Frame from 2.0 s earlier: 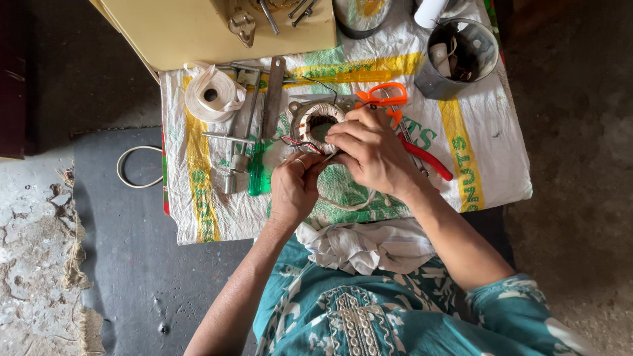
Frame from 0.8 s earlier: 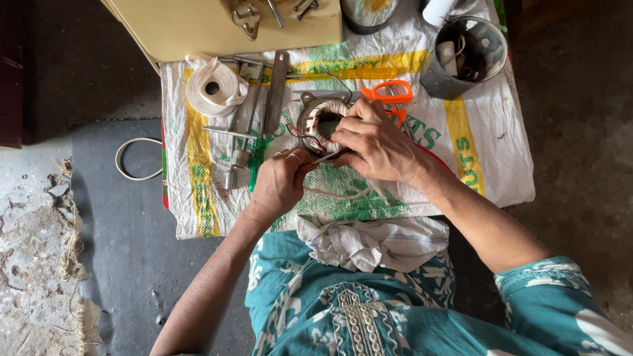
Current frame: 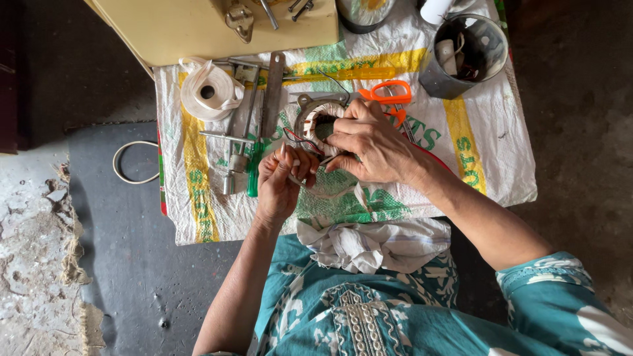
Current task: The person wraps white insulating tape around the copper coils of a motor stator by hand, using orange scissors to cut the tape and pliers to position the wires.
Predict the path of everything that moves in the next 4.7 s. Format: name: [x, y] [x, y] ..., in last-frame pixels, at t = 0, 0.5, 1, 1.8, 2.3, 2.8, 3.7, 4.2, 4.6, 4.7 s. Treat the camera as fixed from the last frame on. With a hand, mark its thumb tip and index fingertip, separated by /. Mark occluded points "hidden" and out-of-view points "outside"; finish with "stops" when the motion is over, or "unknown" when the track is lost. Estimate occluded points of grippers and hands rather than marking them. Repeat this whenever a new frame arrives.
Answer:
strip of white insulating tape: [321, 194] [305, 184] [306, 191] [323, 165] [323, 166] [323, 163] [340, 176] [336, 201] stops
left hand: [284, 153]/[293, 170] [283, 149]/[289, 169] [293, 157]/[298, 178] [327, 167]/[321, 161] [327, 167]/[321, 163] [325, 167]/[319, 163] [340, 191]/[335, 190] [328, 172]/[333, 145] [330, 161]/[335, 147] [328, 160]/[335, 146]
right hand: [330, 172]/[335, 148] [328, 166]/[341, 152] [328, 163]/[338, 148] [323, 152]/[325, 147] [328, 145]/[334, 145] [324, 155]/[330, 147] [337, 159]/[347, 156] [342, 160]/[351, 158] stops

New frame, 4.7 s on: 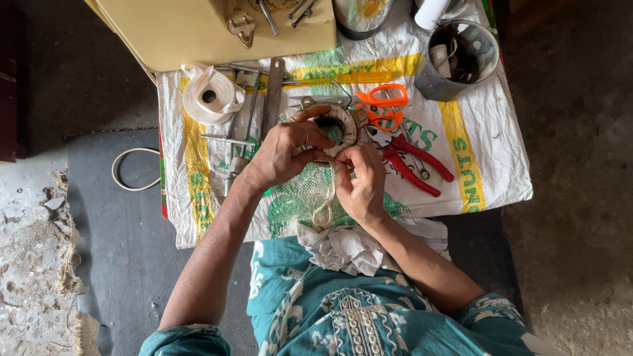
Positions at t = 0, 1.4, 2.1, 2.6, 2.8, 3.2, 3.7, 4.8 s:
strip of white insulating tape: [330, 196] [330, 193] [331, 192] [331, 192] [331, 189] [337, 184] [337, 178] [332, 192]
left hand: [322, 159]/[328, 145] [322, 151]/[330, 141] [325, 155]/[330, 142] [321, 153]/[332, 134] [323, 152]/[332, 131] [334, 153]/[335, 131] stops
right hand: [338, 161]/[344, 161] [344, 152]/[349, 150] [339, 152]/[347, 156] [348, 157]/[349, 153] [351, 150]/[349, 144] [354, 147]/[353, 142] stops

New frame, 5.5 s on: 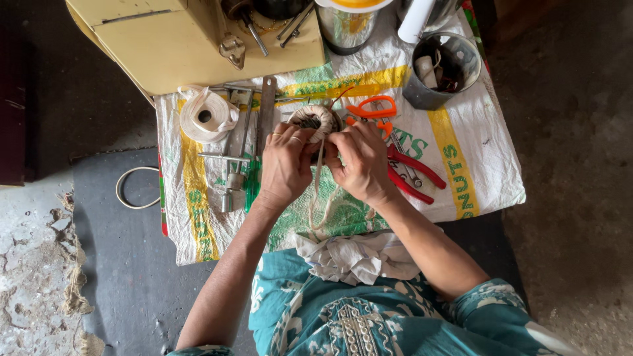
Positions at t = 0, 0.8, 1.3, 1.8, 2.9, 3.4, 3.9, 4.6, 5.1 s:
motor stator with taped coils: [314, 130] [309, 131] [323, 134] [325, 134] [328, 138] [325, 137] [324, 137] [322, 138] [318, 138]
strip of white insulating tape: [318, 180] [306, 189] [335, 197] [342, 208] [343, 207] [343, 210] [350, 203] [340, 215] [340, 214]
left hand: [310, 148]/[313, 132] [303, 151]/[306, 136] [327, 161]/[331, 137] [332, 163]/[338, 136] [337, 162]/[339, 142] [345, 152]/[338, 145] [344, 154]/[340, 148] [340, 158]/[334, 145] [333, 156]/[330, 140]
right hand: [332, 145]/[336, 143] [322, 156]/[328, 152] [346, 163]/[352, 159] [357, 159]/[353, 149] [349, 169]/[348, 168] [347, 168]/[348, 167] [343, 170]/[345, 165] [346, 170]/[345, 168] [340, 173]/[336, 169]

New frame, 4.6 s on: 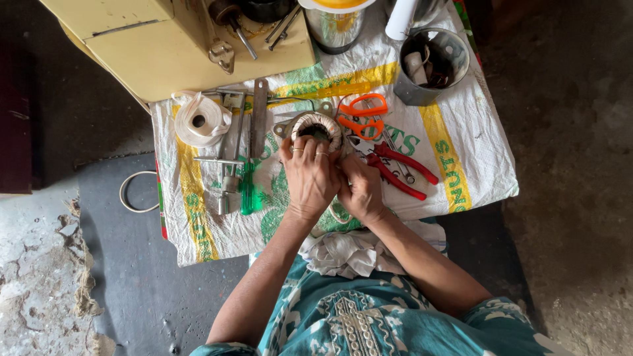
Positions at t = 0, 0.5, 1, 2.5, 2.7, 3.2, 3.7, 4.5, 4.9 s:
strip of white insulating tape: [334, 213] [334, 211] [332, 205] [340, 196] [340, 200] [340, 200] [330, 164] stops
left hand: [333, 156]/[326, 143] [324, 155]/[320, 138] [324, 176]/[328, 150] [316, 189]/[325, 170] [319, 156]/[315, 140] [312, 151]/[314, 139] [309, 158]/[313, 141] [324, 159]/[321, 140] [325, 155]/[323, 142]
right hand: [339, 167]/[338, 166] [332, 170]/[329, 167] [339, 172]/[331, 167] [331, 161]/[329, 160] [332, 160]/[330, 160] [332, 162]/[330, 164] [334, 171]/[326, 167] [330, 168]/[329, 156] [334, 170]/[332, 166]

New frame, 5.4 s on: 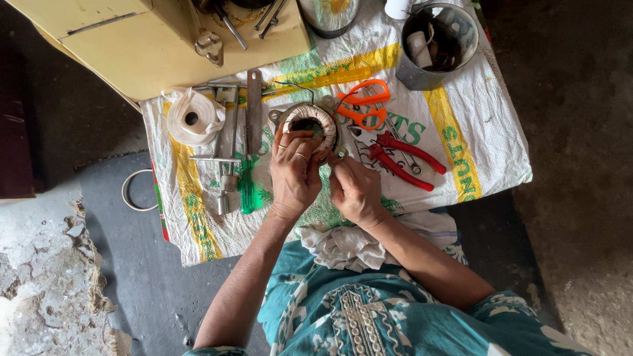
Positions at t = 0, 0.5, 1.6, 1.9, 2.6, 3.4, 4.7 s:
strip of white insulating tape: [329, 164] [324, 169] [329, 206] [335, 212] [331, 190] [329, 174] [356, 209]
left hand: [320, 152]/[320, 140] [319, 156]/[320, 140] [319, 154]/[317, 142] [321, 157]/[315, 138] [329, 204]/[326, 199] [336, 182]/[329, 186] [324, 177]/[316, 159]
right hand: [335, 169]/[330, 158] [330, 175]/[328, 168] [325, 199]/[337, 195] [337, 177]/[341, 174] [344, 168]/[344, 162] [345, 165]/[348, 159] [333, 161]/[336, 161]

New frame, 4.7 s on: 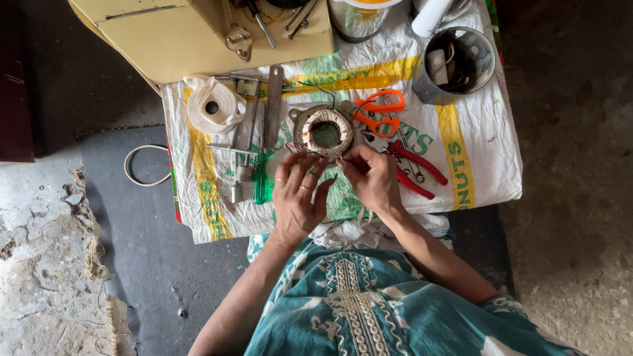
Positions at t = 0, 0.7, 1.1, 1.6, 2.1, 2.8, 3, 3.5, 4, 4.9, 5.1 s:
strip of white insulating tape: [360, 210] [367, 215] [365, 220] [366, 202] [365, 219] [366, 215] [364, 209] [340, 180] [331, 202] stops
left hand: [334, 180]/[328, 162] [328, 160]/[330, 146] stops
right hand: [341, 162]/[344, 163] [348, 159]/[348, 155] [353, 161]/[348, 153] [354, 142]/[357, 147] [356, 165]/[348, 155] [349, 161]/[350, 160] [350, 159]/[350, 157] [344, 165]/[345, 161] [342, 166]/[343, 163] [351, 165]/[343, 157] [342, 167]/[344, 160]

